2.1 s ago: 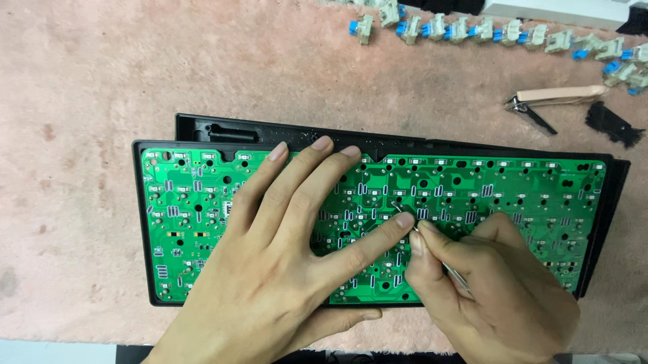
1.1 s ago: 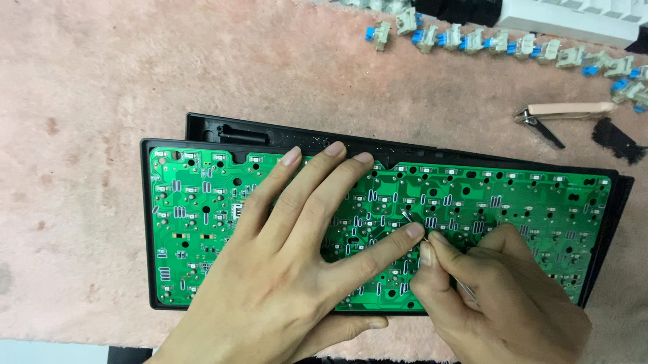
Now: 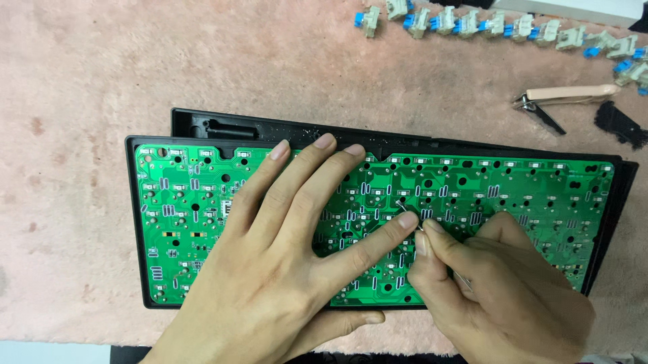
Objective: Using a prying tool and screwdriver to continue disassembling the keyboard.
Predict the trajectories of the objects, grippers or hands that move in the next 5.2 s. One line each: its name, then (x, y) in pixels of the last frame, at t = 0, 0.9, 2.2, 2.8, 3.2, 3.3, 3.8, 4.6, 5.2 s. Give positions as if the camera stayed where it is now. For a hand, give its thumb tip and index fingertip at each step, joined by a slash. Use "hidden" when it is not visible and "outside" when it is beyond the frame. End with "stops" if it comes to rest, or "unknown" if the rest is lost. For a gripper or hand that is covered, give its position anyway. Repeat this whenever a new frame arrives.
left hand: (384, 337)/(416, 216) (385, 334)/(415, 217) (390, 339)/(427, 221) (390, 340)/(427, 219) (394, 334)/(423, 222) (393, 336)/(423, 223) (395, 333)/(420, 225) (395, 329)/(421, 223) (395, 340)/(429, 220)
right hand: (427, 264)/(422, 216) (430, 257)/(426, 219) (430, 246)/(432, 235) (433, 247)/(431, 234) (436, 251)/(432, 236) (435, 245)/(433, 238) (436, 243)/(435, 244) (428, 250)/(437, 252) (426, 271)/(431, 224)

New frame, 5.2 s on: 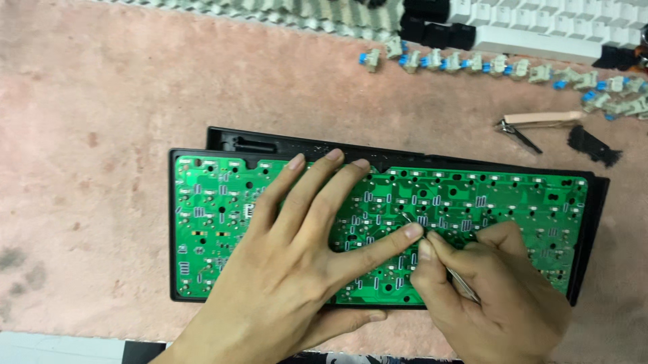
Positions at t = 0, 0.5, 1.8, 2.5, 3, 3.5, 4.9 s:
thin metal flathead screwdriver: (444, 259) (444, 266) (447, 267) (449, 267) (456, 265) (481, 271) (468, 268)
left hand: (398, 328)/(425, 225) (402, 326)/(425, 230) (398, 325)/(423, 228) (388, 325)/(420, 226) (384, 328)/(425, 227) (411, 335)/(430, 224) (425, 318)/(446, 226)
right hand: (426, 281)/(430, 237) (425, 259)/(432, 253) (429, 269)/(436, 243) (430, 275)/(441, 269) (435, 266)/(444, 252) (461, 260)/(462, 248) (445, 241)/(446, 249)

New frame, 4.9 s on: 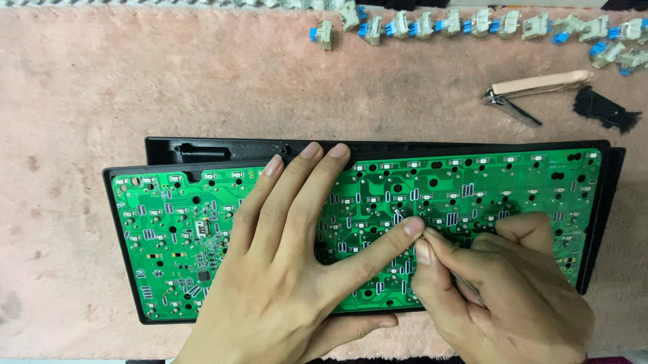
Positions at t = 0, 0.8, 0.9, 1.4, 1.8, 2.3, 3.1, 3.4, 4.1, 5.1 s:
thin metal flathead screwdriver: (452, 265) (449, 264) (449, 263) (449, 262) (448, 261) (450, 264) (446, 264) (447, 264) (444, 263) outside
left hand: (394, 337)/(419, 222) (395, 334)/(418, 221) (394, 334)/(418, 220) (391, 335)/(418, 221) (394, 335)/(419, 219) (398, 336)/(421, 220) (403, 330)/(419, 221) (391, 335)/(419, 219) (394, 334)/(416, 217) outside/(374, 232)
right hand: (425, 235)/(427, 244) (426, 234)/(425, 237) (425, 235)/(424, 237) (426, 240)/(427, 240) (423, 236)/(423, 239) (425, 238)/(426, 240) (423, 235)/(425, 245) (429, 241)/(431, 234) (427, 244)/(429, 234) (625, 215)/(636, 202)

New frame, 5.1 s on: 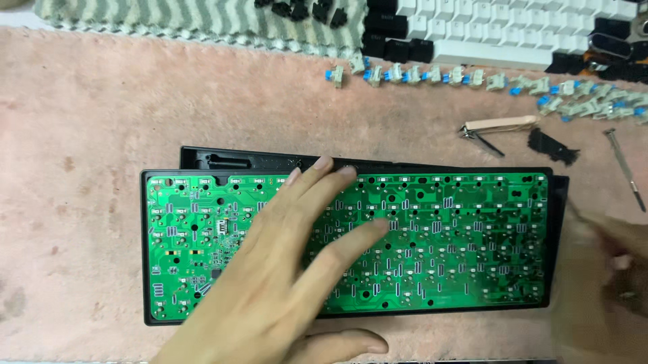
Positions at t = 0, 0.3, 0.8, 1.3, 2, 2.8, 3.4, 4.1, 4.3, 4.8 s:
green keyboard circuit board in black frame: (347, 243) (345, 242) (351, 237) (370, 262) (355, 265) stops
thin metal flathead screwdriver: (601, 241) (615, 249) (630, 275) (630, 275) (630, 275) (630, 275) (630, 275) (630, 275) outside outside
small black cloth scrap: (553, 147) (553, 147) (553, 147) (556, 143) hidden hidden (398, 172) (526, 156) stops
left hand: (382, 346)/(382, 225) (345, 326)/(320, 249) (330, 330)/(350, 233) outside/(352, 269) outside/(353, 299) (338, 363)/(347, 320) (342, 362)/(345, 321) (339, 363)/(350, 314) (339, 362)/(356, 316) outside/(347, 319)
right hand: (572, 234)/(580, 224) (596, 236)/(601, 232) (601, 169)/(615, 138) (552, 152)/(568, 134) (455, 236)/(414, 254) (423, 222)/(392, 254) (427, 215)/(396, 243) (589, 221)/(607, 210) (574, 239)/(591, 222) (626, 241)/(625, 223)

